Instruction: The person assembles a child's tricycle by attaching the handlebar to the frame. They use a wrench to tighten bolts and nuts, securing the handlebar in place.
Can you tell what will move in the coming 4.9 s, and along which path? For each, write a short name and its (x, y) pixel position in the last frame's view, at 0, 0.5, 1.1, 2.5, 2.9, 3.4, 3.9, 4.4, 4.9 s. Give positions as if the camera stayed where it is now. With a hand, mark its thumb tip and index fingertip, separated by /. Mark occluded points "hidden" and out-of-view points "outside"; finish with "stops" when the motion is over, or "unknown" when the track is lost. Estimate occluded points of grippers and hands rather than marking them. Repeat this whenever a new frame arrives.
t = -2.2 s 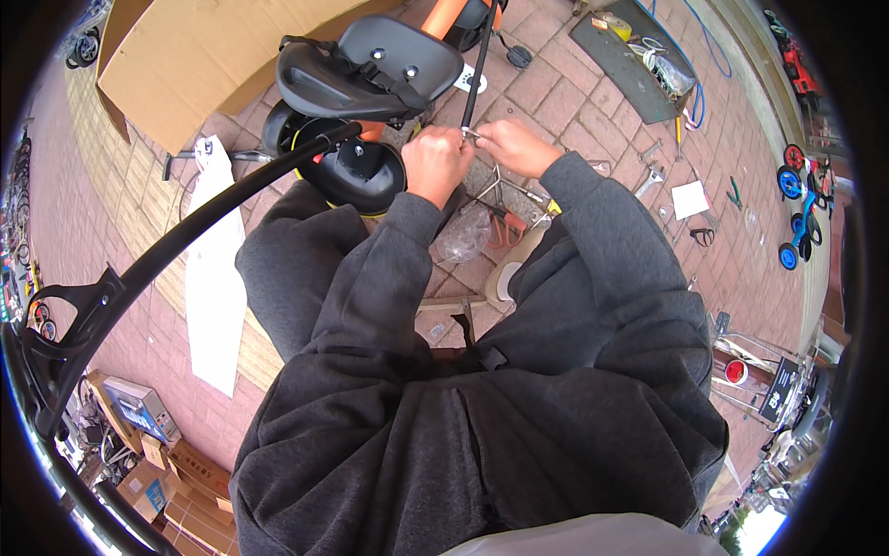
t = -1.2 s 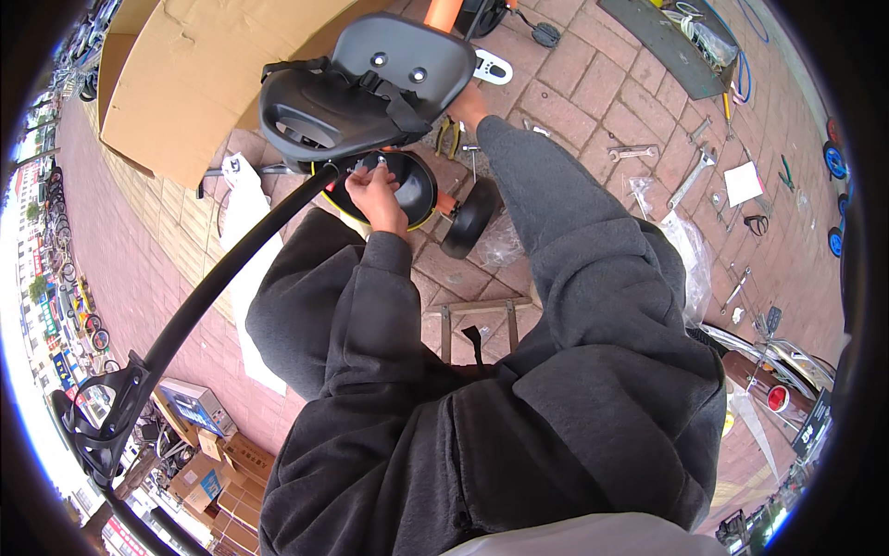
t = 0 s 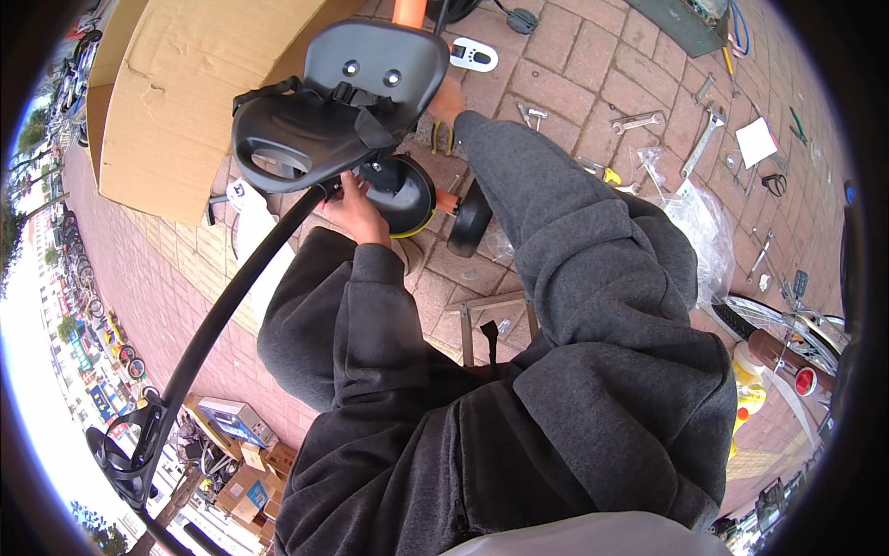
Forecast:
small silver open-end wrench: hidden hidden hidden hidden hidden (488, 78) (611, 196) outside (726, 194)
thin black steering rod: (443, 17) (443, 18) (436, 21) (427, 29) (429, 29) hidden hidden hidden hidden
small silver bolt: hidden (373, 168) hidden hidden hidden hidden (438, 211) (433, 207) (428, 203)
left hand: (344, 170)/(345, 170) (370, 164)/(357, 170) (414, 137)/(401, 129) (404, 136)/(399, 132) (406, 139)/(400, 137) (441, 142)/(425, 131) (443, 218)/(443, 203) (460, 173)/(464, 162) (453, 164)/(452, 149)
right hand: (416, 87)/(420, 98) (419, 81)/(427, 92) (415, 86)/(423, 94) (403, 92)/(414, 92) (405, 96)/(418, 93) (470, 85)/(477, 93) (583, 178)/(579, 194) (337, 508)/(369, 479) (635, 149)/(609, 111)

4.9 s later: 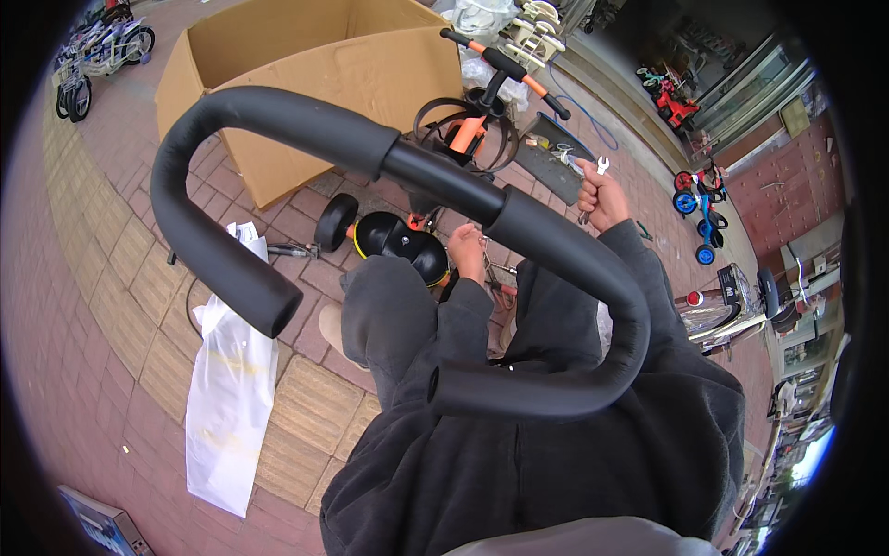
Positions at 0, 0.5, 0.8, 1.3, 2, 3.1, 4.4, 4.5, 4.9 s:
small silver open-end wrench: (601, 168) (543, 139) (565, 121) (575, 122) (576, 120) (666, 230) (676, 270) (677, 265) (689, 228)
orange and black child's tricycle: (456, 156) (436, 172) (431, 175) (436, 176) (440, 175) (457, 153) (448, 142) stops
black looped push handle with cup holder: (442, 181) (442, 181) (442, 181) (442, 181) (442, 181) (442, 181) (457, 183) (456, 178) (459, 167)
small silver bolt: (458, 251) (452, 251) (451, 250) (449, 247) (447, 244) hidden hidden hidden (477, 232)
left hand: (473, 231)/(471, 224) (447, 254)/(447, 250) (449, 257)/(450, 252) (449, 254)/(448, 249) (450, 253)/(450, 249) (486, 231)/(488, 226) (481, 235)/(482, 231) stops
right hand: (586, 166)/(579, 163) (559, 114)/(556, 126) (557, 109)/(553, 117) (565, 110)/(563, 117) (567, 109)/(565, 116) (683, 245)/(612, 207) (633, 287)/(616, 269) (636, 280)/(617, 261) (647, 241)/(626, 216)

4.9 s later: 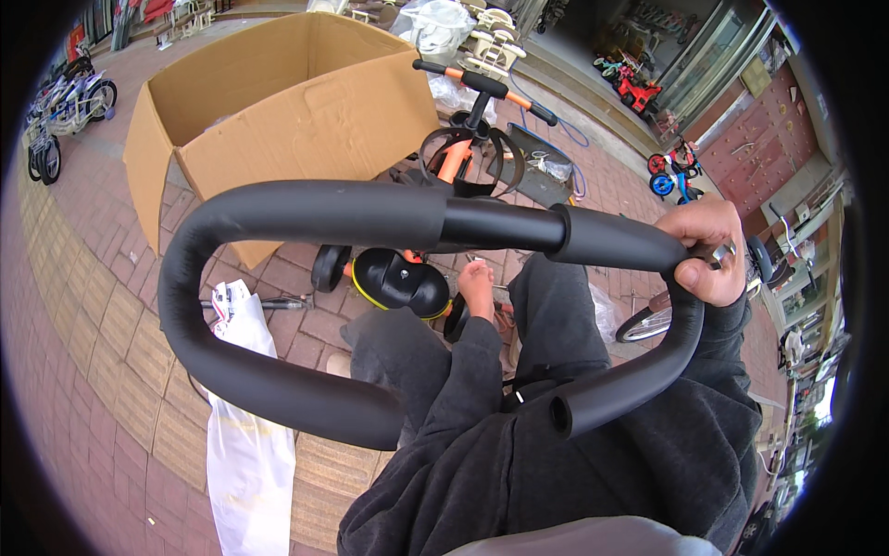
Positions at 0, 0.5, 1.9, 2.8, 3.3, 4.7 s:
small silver open-end wrench: (715, 254) (698, 243) (416, 288) (428, 276) (479, 255) (728, 276)
orange and black child's tricycle: (444, 175) (454, 192) (434, 202) (434, 202) (434, 202) (435, 176)
black looped push handle with cup holder: (500, 227) (435, 232) (406, 265) (406, 265) (406, 265) (520, 244)
left hand: (483, 264)/(484, 260) (472, 265)/(472, 264) (400, 279)/(398, 281) (417, 271)/(413, 264) (498, 288)/(490, 276) (452, 244)/(428, 233)
right hand: (685, 278)/(652, 245) (696, 267)/(634, 242) (404, 267)/(408, 270) (419, 256)/(421, 256) (465, 251)/(469, 253) (716, 316)/(668, 278)

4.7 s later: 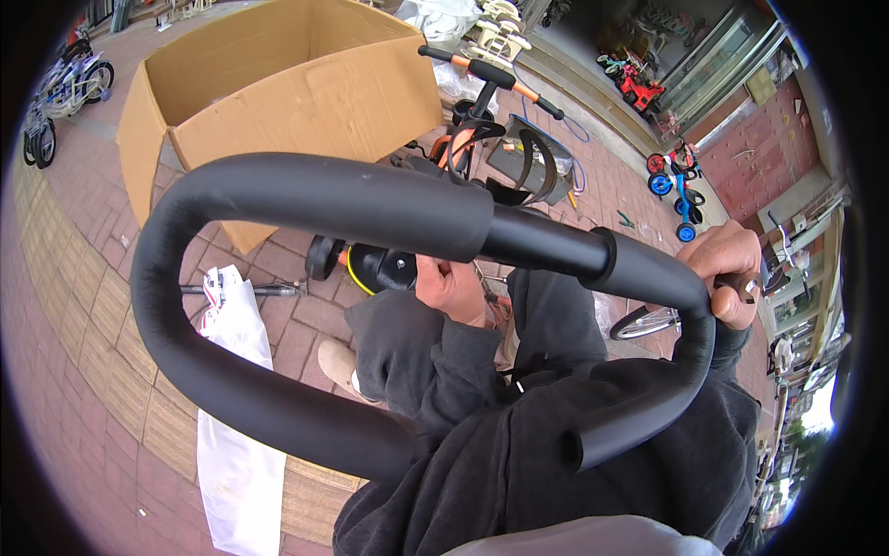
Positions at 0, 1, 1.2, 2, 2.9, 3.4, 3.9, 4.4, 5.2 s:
small silver open-end wrench: (740, 286) (744, 280) (749, 277) (729, 241) (720, 227) (583, 237) (473, 224) (447, 231) hidden
thin black steering rod: (469, 195) (469, 195) (469, 195) (469, 195) (469, 195) (469, 195) (469, 195) (457, 189) (471, 177)
black looped push handle with cup holder: (545, 243) (447, 271) stops
left hand: (456, 235)/(431, 224) (396, 269)/(382, 241) (390, 268)/(379, 242) (393, 265)/(383, 232) (394, 256)/(383, 231) (367, 267)/(367, 257) (438, 305)/(440, 306) (462, 318)/(462, 319) (438, 278)/(437, 283)
right hand: (728, 325)/(681, 284) (743, 299)/(697, 274) (754, 292)/(704, 262) (717, 227)/(675, 229) (703, 209)/(673, 217) (597, 187)/(585, 194) (464, 225)/(462, 227) (438, 237)/(439, 234) (425, 228)/(423, 227)

